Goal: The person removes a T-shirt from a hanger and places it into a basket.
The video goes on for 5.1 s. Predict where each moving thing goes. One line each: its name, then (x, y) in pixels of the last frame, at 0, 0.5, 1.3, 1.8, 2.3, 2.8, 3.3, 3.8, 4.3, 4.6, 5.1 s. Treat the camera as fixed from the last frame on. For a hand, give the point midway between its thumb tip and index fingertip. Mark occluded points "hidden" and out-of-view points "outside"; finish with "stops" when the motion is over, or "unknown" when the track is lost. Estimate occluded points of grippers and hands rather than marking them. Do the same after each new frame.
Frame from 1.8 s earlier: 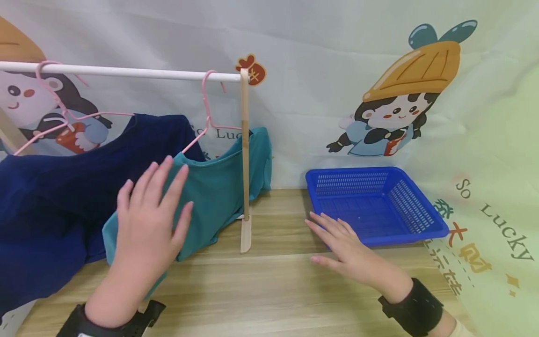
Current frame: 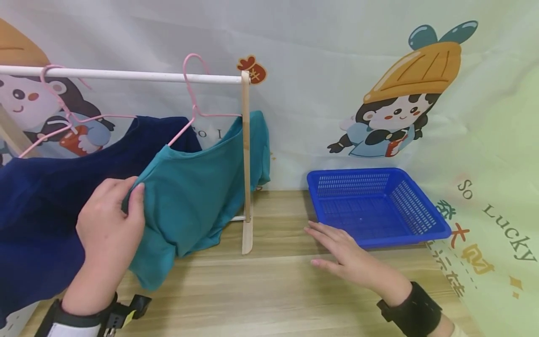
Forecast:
teal T-shirt: (195, 195) (190, 189) (184, 202) (181, 221) (172, 231) (156, 245) (147, 252) (147, 254) (161, 257) (197, 265) (221, 269)
pink hanger: (196, 113) (181, 109) (166, 120) (168, 149) (154, 166) (147, 180) (144, 190) (147, 195) (179, 206) (226, 221) (273, 238)
left hand: (144, 181) (133, 180) (121, 198) (124, 222) (109, 237) (92, 248) (78, 252) (71, 257) (106, 255) (145, 259) (189, 264)

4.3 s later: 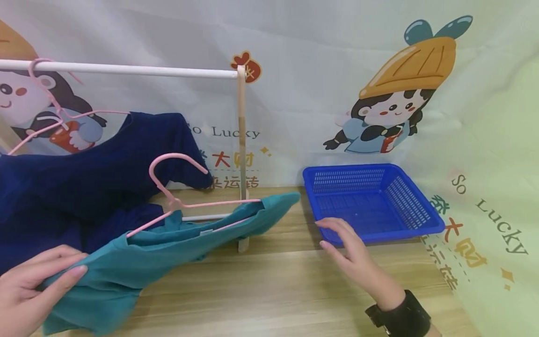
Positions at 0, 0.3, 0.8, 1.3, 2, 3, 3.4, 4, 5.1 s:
teal T-shirt: (156, 255) (193, 262) (217, 266) (231, 273) (228, 262) (226, 258) (226, 260) (229, 262) (242, 283)
pink hanger: (174, 203) (221, 218) (269, 235) (288, 259) (307, 248) (331, 231) (327, 240) (320, 243) (298, 255)
left hand: (99, 254) (139, 257) (185, 261) (210, 264) (175, 243) (154, 238) (161, 239) (168, 240) (224, 259)
right hand: (310, 228) (324, 221) (297, 235) (285, 253) (303, 241) (332, 232) (326, 236) (318, 239) (296, 248)

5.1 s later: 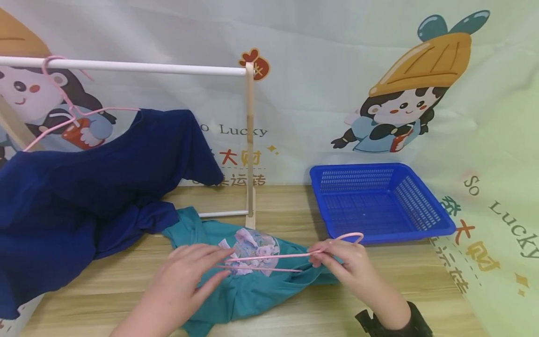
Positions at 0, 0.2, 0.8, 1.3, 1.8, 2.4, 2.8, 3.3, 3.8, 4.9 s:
pink hanger: (305, 255) (305, 255) (299, 239) (292, 233) (275, 230) (253, 224) (245, 220) (222, 195) (168, 159) (101, 150)
left hand: (230, 257) (228, 259) (212, 251) (201, 250) (184, 248) (161, 247) (152, 247) (142, 242) (114, 233) (58, 240)
right hand: (303, 247) (303, 248) (305, 241) (312, 239) (317, 239) (328, 234) (328, 232) (327, 233) (324, 235) (293, 260)

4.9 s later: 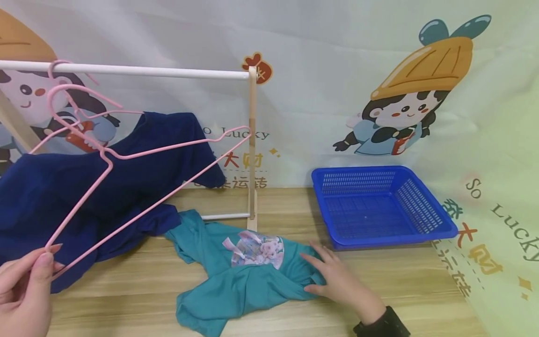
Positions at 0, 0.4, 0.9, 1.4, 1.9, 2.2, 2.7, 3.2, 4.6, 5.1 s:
pink hanger: (105, 153) (95, 152) (119, 135) (167, 109) (202, 111) (214, 120) (219, 123) stops
left hand: (62, 242) (52, 244) (65, 223) (110, 184) (146, 174) (157, 178) (168, 184) (155, 183) (166, 232) (55, 224)

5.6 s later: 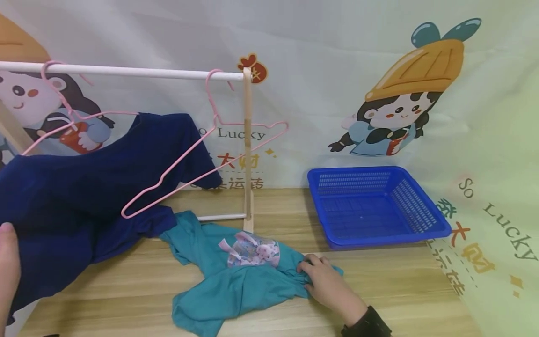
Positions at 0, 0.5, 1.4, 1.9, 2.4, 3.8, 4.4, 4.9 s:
teal T-shirt: (244, 273) (244, 274) (274, 256) (320, 226) (344, 182) (356, 202) (348, 213) (349, 211)
right hand: (293, 271) (295, 269) (314, 220) (349, 175) (388, 116) (364, 170) (348, 214) (355, 214)

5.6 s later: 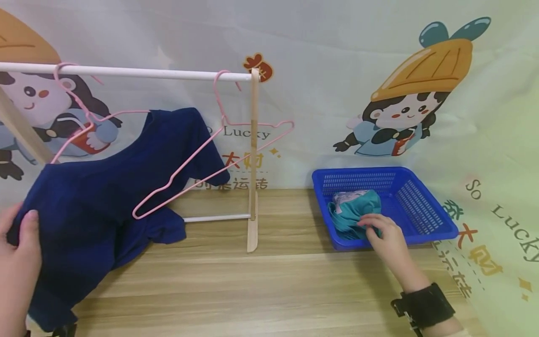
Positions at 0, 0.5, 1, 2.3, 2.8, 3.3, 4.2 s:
navy T-shirt: (99, 206) (99, 204) (94, 188) (109, 253) (109, 258) (131, 252) (195, 246)
pink hanger: (92, 119) (91, 116) (72, 100) (114, 204) (130, 216) (170, 230) (239, 259)
left hand: (34, 206) (27, 204) (20, 197) (52, 259) (50, 265) (74, 263) (139, 261)
right hand: (350, 221) (346, 223) (348, 224) (342, 228) (344, 228) (342, 230) (302, 243)

